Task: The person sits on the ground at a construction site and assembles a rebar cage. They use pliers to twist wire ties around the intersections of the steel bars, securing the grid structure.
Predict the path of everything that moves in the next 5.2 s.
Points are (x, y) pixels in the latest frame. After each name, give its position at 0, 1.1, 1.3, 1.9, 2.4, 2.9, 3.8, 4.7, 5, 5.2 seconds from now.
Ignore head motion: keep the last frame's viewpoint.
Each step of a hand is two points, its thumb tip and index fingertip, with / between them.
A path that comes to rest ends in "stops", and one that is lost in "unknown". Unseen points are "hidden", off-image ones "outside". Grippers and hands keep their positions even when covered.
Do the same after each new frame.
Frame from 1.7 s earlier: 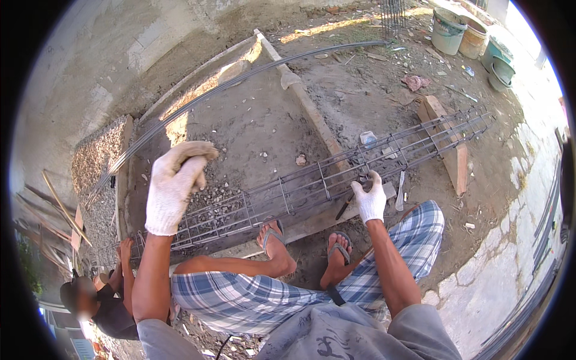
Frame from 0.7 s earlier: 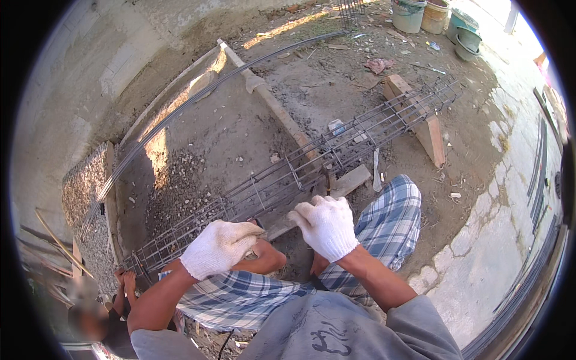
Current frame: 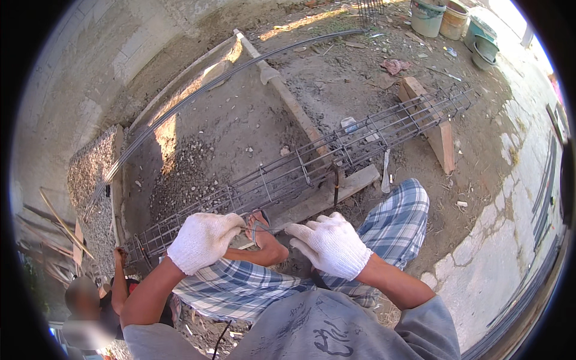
thin tie wire: (265, 229) (259, 251) (250, 230) (238, 169) (235, 178) (233, 186) (236, 191) stops
left hand: (239, 233)/(240, 226) (247, 263)/(254, 250) (220, 230)/(226, 202) (236, 184)/(241, 188) (234, 187)/(238, 192) (230, 189)/(238, 189) (233, 191)/(240, 191) (242, 188)/(244, 195) (242, 185)/(239, 193) (236, 185)/(239, 191)
right hand: (298, 243)/(293, 228) (280, 256)/(268, 251) (275, 236)/(261, 228) (255, 157)/(251, 158) (247, 165)/(243, 169) (239, 175)/(237, 182) (239, 196)/(240, 189) (226, 184)/(233, 181) (237, 204)/(238, 199) (240, 207)/(238, 200)

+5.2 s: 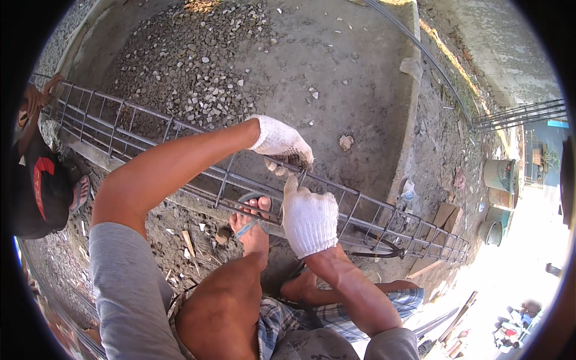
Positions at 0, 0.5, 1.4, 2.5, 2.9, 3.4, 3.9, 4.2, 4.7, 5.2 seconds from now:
pliers with black and yellow handles: (383, 249) (383, 249) (383, 249) (383, 249) (383, 249) (383, 249) (383, 249) (383, 249) (386, 251) (423, 276)
thin tie wire: (301, 175) (300, 177) hidden (302, 149) (294, 146) (327, 157) (315, 180) (311, 174) (319, 169) (326, 164)
left hand: (309, 164)/(303, 172) (294, 175)/(302, 166) (287, 173)/(278, 168) (290, 168)/(296, 159) (304, 169)/(305, 163) (306, 168)/(302, 161) (301, 165)/(298, 161) (302, 165)/(299, 159) (313, 183)/(317, 146) (297, 173)/(295, 161)
right hand: (293, 201)/(296, 187) (266, 200)/(281, 205) (244, 189)/(270, 206) (282, 134)/(283, 139) (275, 139)/(281, 142) (361, 103)/(354, 111) (449, 203)/(431, 187) (410, 251)/(417, 249) (396, 250)/(394, 249) (435, 260)/(417, 261)

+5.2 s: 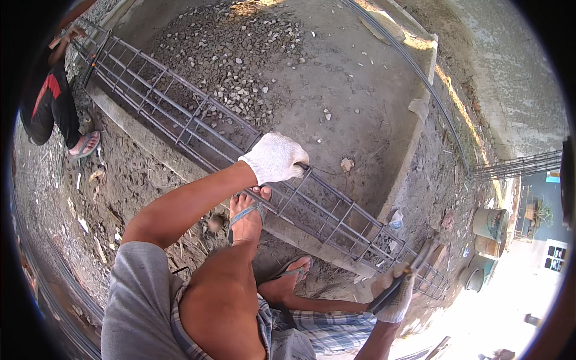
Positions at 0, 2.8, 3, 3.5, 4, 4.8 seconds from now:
pliers with black and yellow handles: (402, 278) (349, 183) (344, 182) (339, 178) (345, 177) (345, 175)
thin tie wire: (326, 171) (315, 174) stops
left hand: (299, 174)/(299, 163) (307, 184)/(299, 175) (311, 187)/(299, 177) (310, 186)/(298, 177) (309, 188)/(300, 178) (304, 190)/(298, 178)
right hand: (414, 271)/(397, 270) (370, 196)/(375, 186) (372, 199)/(376, 182) (364, 208)/(371, 185) (373, 203)/(385, 203) (382, 200)/(388, 196)

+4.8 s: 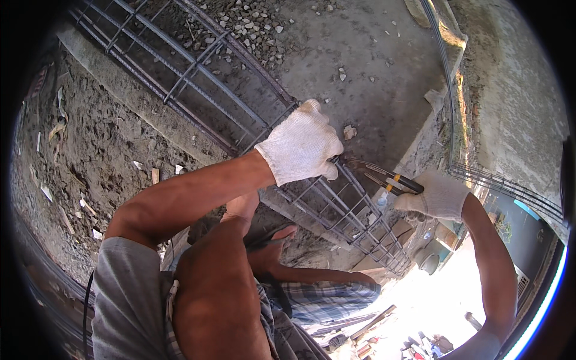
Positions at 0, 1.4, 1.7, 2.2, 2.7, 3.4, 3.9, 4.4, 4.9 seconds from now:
pliers with black and yellow handles: (380, 175) (351, 224) (330, 246) (361, 276) (375, 236) (375, 252) stops
thin tie wire: (340, 159) hidden hidden hidden hidden (335, 281) (338, 291) (334, 289) (359, 269)
left hand: (327, 176)/(320, 158) (331, 190)/(353, 185) (342, 133)/(342, 122) (337, 163)/(326, 153) (459, 249)/(449, 225) (328, 294)/(313, 279) (330, 310)/(320, 290) (312, 301)/(330, 286) (347, 283)/(364, 250)
right hand: (408, 211)/(412, 206) (358, 242)/(347, 223) (328, 280)/(325, 252) (351, 283)/(356, 273) (364, 247)/(379, 249) (344, 284)/(345, 275) (336, 293)/(340, 286) (337, 295)/(339, 285) (358, 280)/(359, 272)

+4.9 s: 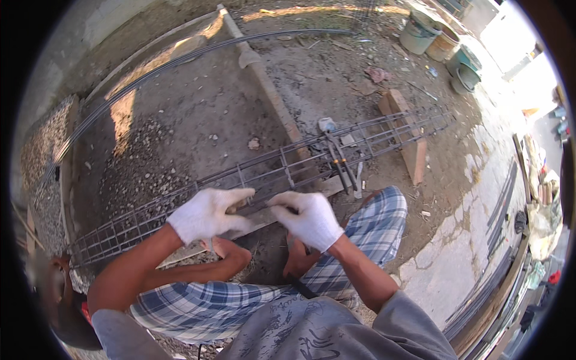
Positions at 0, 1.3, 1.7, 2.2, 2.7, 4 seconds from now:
thin tie wire: (258, 204) (244, 175) (247, 179) (250, 184) (251, 181) (254, 176)
left hand: (245, 225)/(248, 193) (246, 187)/(248, 186) (247, 187)/(249, 188) (250, 187)/(254, 184) (258, 178)/(256, 182) (255, 175)/(253, 188)
right hand: (277, 209)/(275, 203) (250, 176)/(251, 176) (250, 177)/(252, 176) (257, 196)/(254, 184) (255, 194)/(252, 183) (253, 177)/(256, 177)

